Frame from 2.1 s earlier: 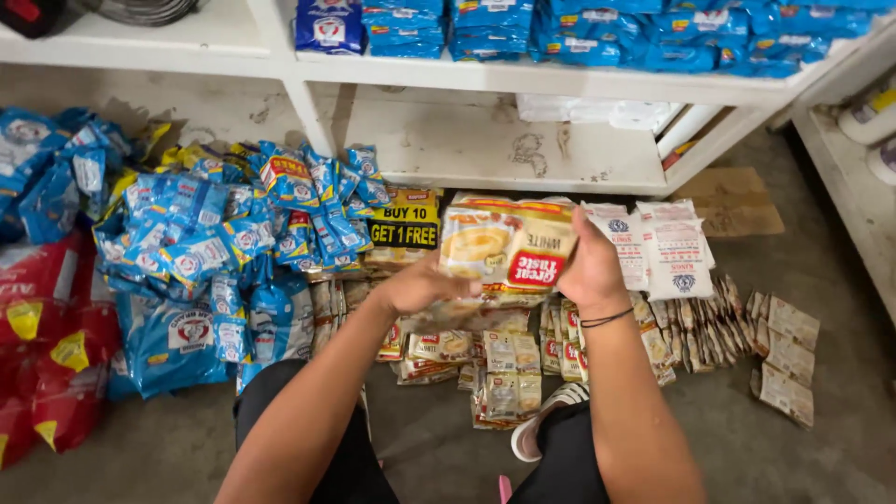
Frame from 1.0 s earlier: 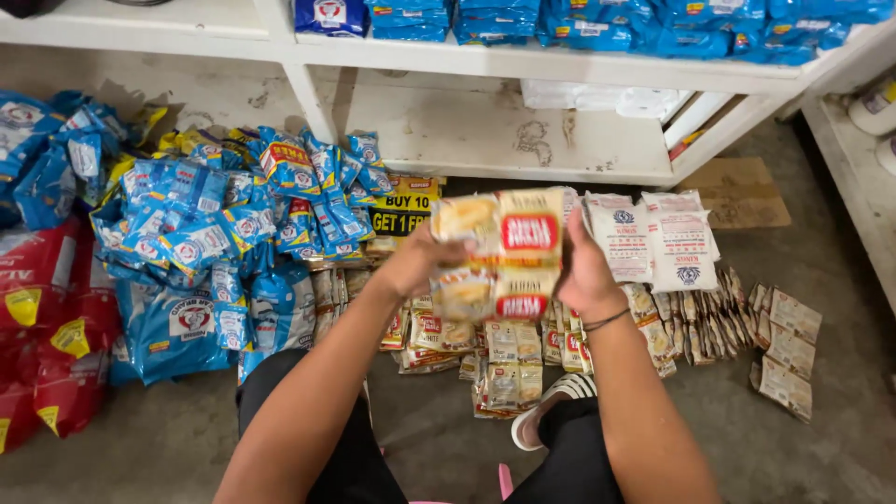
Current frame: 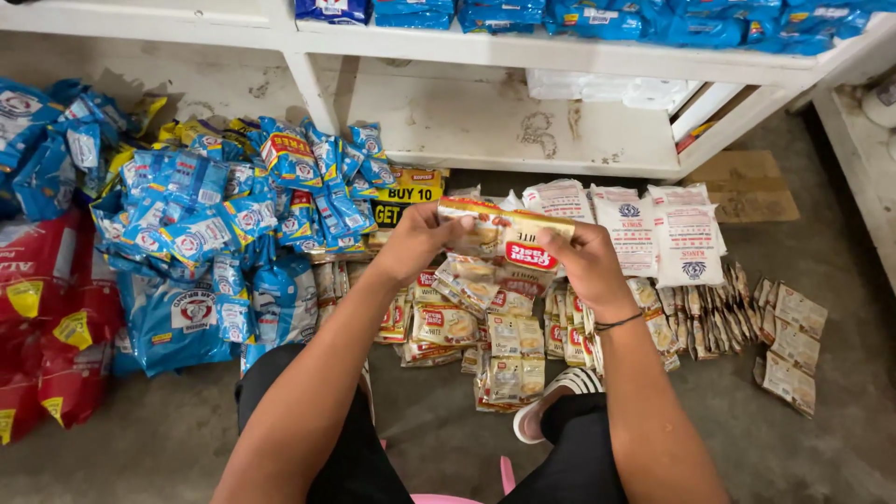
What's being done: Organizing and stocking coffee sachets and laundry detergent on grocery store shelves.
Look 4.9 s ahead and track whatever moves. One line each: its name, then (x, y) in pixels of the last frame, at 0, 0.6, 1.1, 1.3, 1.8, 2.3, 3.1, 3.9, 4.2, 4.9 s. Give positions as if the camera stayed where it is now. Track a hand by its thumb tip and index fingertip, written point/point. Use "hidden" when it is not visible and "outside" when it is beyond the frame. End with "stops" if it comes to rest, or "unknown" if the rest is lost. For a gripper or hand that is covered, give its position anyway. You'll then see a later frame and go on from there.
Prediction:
bundle of Great Taste White coffee sachets: (501, 249) (505, 251) (530, 230) (538, 234) (522, 212) (481, 195) (505, 232) (511, 252) (514, 253) (497, 265)
left hand: (469, 223)/(477, 219) (472, 222)/(472, 212) (502, 243)/(510, 219) (506, 241)/(513, 222) (491, 223)/(493, 197) (454, 202)/(458, 182) (463, 237)/(468, 217) (487, 247)/(464, 223) (485, 250)/(468, 222) (477, 283)/(483, 230)
right hand: (546, 235)/(534, 228) (534, 234)/(534, 220) (576, 206)/(578, 196) (583, 205)/(588, 186) (549, 218)/(547, 202) (563, 228)/(536, 235) (581, 226)/(526, 204) (614, 235)/(562, 204) (578, 269)/(552, 213) (532, 268)/(527, 236)

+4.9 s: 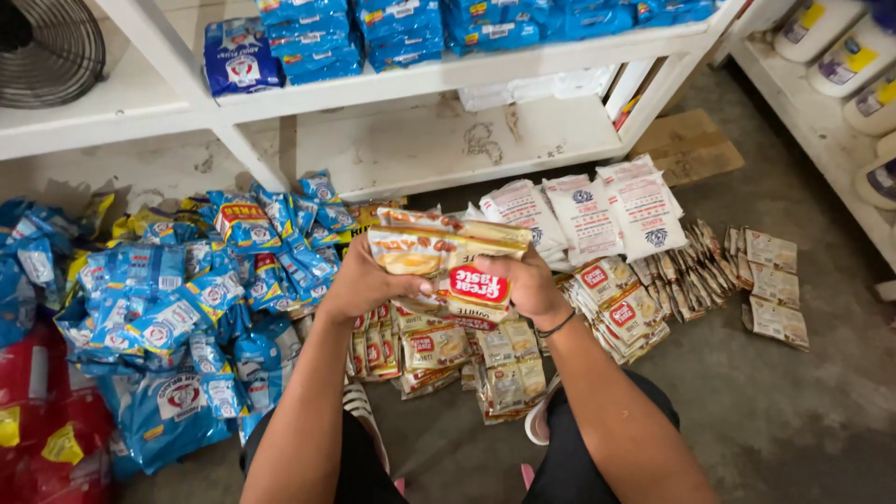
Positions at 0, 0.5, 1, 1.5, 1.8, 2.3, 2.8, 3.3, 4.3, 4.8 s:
bundle of Great Taste White coffee sachets: (448, 266) (444, 262) (437, 251) (466, 297) (463, 286) (466, 290) (456, 283) (468, 262) (366, 207) (406, 243)
left hand: (430, 288)/(426, 236) (432, 283)/(429, 244) (422, 290)/(415, 242) (437, 317)/(440, 286) (447, 311)/(436, 250) (454, 307)/(435, 241) (457, 301)/(433, 253) (447, 287)/(439, 248) (351, 246)/(310, 209) (387, 282)/(367, 233)
right hand: (483, 261)/(473, 232) (486, 262)/(468, 239) (530, 248)/(507, 242) (471, 271)/(468, 267) (485, 255)/(480, 250) (484, 255)/(479, 247) (474, 277)/(470, 256) (563, 204)/(519, 207) (472, 261)/(474, 258) (488, 256)/(473, 258)

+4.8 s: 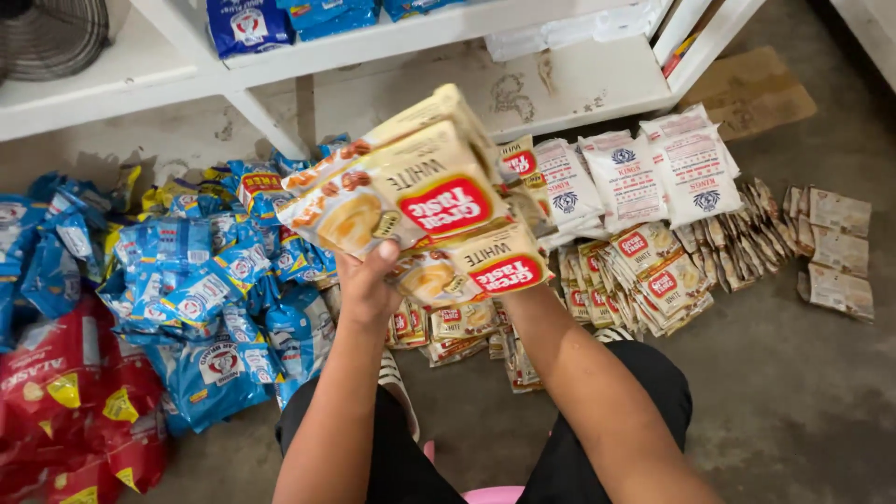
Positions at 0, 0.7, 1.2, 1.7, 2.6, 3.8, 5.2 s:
bundle of Great Taste White coffee sachets: (417, 203) (439, 215) (449, 222) (443, 230) (354, 168) (411, 176) (400, 225)
left hand: (392, 249)/(371, 195) (397, 227)/(389, 196) (406, 220)/(384, 192) (396, 222)/(431, 194) (317, 216)/(317, 175) (398, 236)/(333, 191) (379, 236)/(350, 203)
right hand: (508, 213)/(493, 215) (536, 234)/(513, 228) (487, 192)/(458, 183) (448, 175)/(409, 139) (528, 193)/(457, 172) (499, 197)/(447, 171) (454, 247)/(467, 194)

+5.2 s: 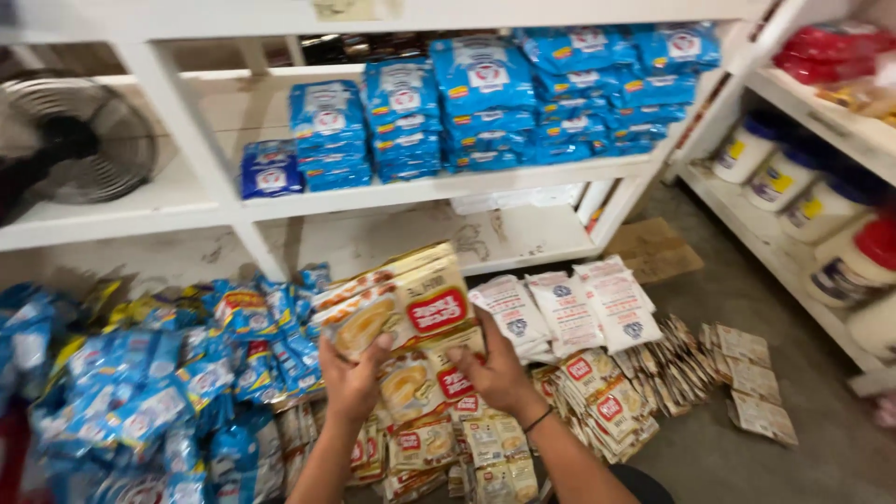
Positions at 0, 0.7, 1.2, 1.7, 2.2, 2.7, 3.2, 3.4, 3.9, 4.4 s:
bundle of Great Taste White coffee sachets: (406, 329) (415, 330) (420, 348) (477, 294) outside outside outside outside outside hidden
left hand: (388, 337)/(362, 309) (385, 323)/(374, 307) (386, 356)/(375, 336) (426, 300)/(411, 264) outside outside outside outside outside (475, 193)/(454, 142)
right hand: (453, 349)/(462, 306) (445, 379)/(439, 320) (455, 380)/(447, 324) (499, 344)/(512, 282) outside outside outside outside outside (485, 151)/(454, 146)

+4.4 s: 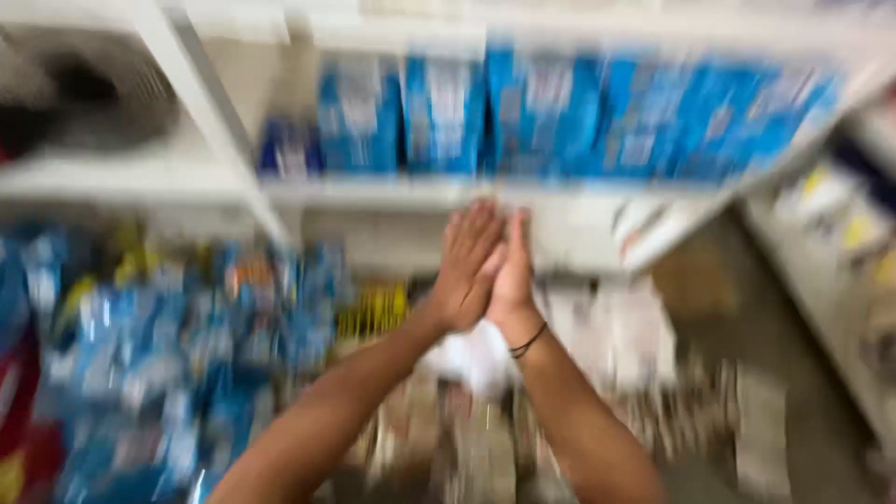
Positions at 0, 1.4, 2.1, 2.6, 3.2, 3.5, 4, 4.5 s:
strip of Great Taste White coffee sachets: hidden (409, 389) (443, 390) (425, 395) (442, 375) (423, 384) (436, 375) (416, 350)
left hand: (499, 262)/(486, 207) (388, 372)/(388, 369) (409, 425)/(415, 410) (361, 325)/(420, 341) (405, 408)/(424, 396) (399, 351)/(410, 352) (407, 355)/(419, 353) (360, 313)/(373, 317)
right hand: (516, 218)/(487, 205) (499, 351)/(489, 351) (486, 343)/(483, 326) (485, 394)/(474, 360) (489, 343)/(474, 334) (473, 351)/(460, 358) (480, 346)/(475, 353) (443, 376)/(441, 362)

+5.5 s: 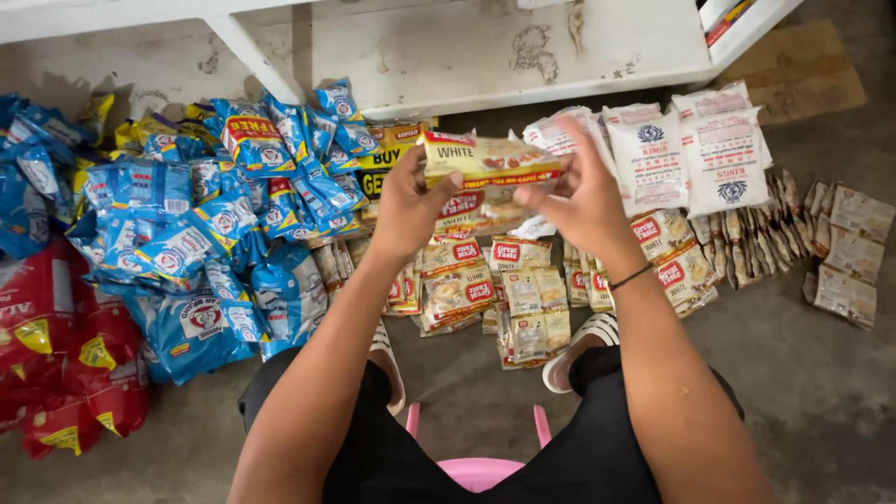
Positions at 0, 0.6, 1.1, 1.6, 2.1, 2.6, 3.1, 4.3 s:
strip of Great Taste White coffee sachets: (487, 179) (498, 186) (538, 182) (500, 170) (466, 125) (510, 179) (516, 176) (491, 181)
left hand: (461, 176)/(456, 147) (453, 181)/(424, 127) (507, 201)/(514, 187) (462, 168)/(463, 153) (444, 151)/(450, 135) (450, 158)/(461, 138) (459, 169)/(466, 149) (406, 141)/(423, 139)
right hand: (526, 187)/(556, 130) (532, 169)/(536, 162) (614, 139)/(597, 123) (538, 167)/(541, 147) (467, 239)/(473, 188) (549, 172)/(556, 130) (557, 168)/(562, 129) (583, 126)/(569, 114)

